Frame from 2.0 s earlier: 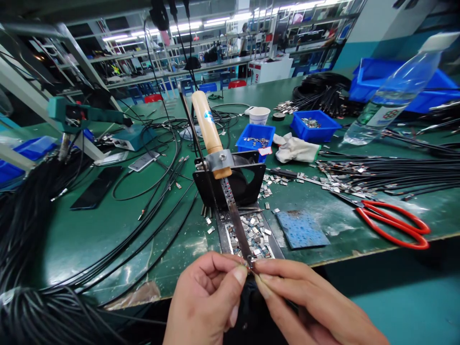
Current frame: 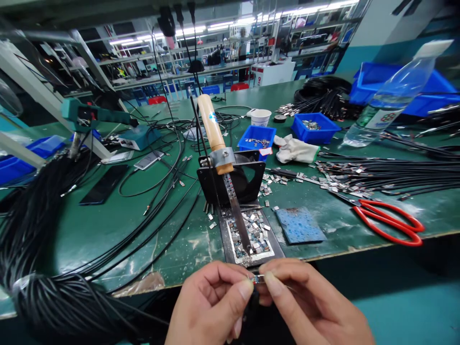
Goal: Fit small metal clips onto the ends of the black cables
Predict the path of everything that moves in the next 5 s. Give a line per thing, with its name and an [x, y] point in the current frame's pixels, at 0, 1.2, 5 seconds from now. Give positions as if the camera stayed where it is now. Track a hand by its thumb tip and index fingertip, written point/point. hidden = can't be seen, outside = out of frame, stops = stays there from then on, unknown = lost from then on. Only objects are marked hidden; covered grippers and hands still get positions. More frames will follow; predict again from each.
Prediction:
small metal clip: [259, 279] [261, 291] [256, 275]
black cable: [251, 301] [252, 313] [250, 294]
left hand: [260, 280]/[249, 291] [262, 291]/[251, 300] [261, 271]/[244, 287]
right hand: [262, 293]/[263, 289] [268, 319]/[265, 284] unknown

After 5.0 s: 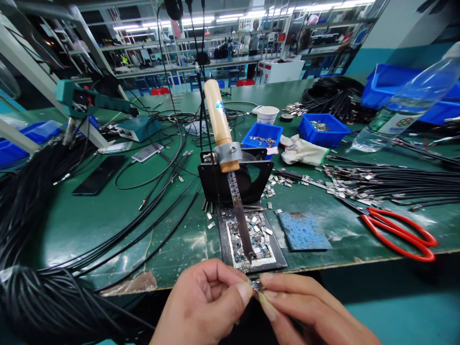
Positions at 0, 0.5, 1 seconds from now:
small metal clip: [257, 285] [256, 276] [258, 269]
black cable: [249, 306] [249, 297] [248, 291]
left hand: [264, 282]/[242, 294] [265, 272]/[243, 285] [263, 268]/[240, 281]

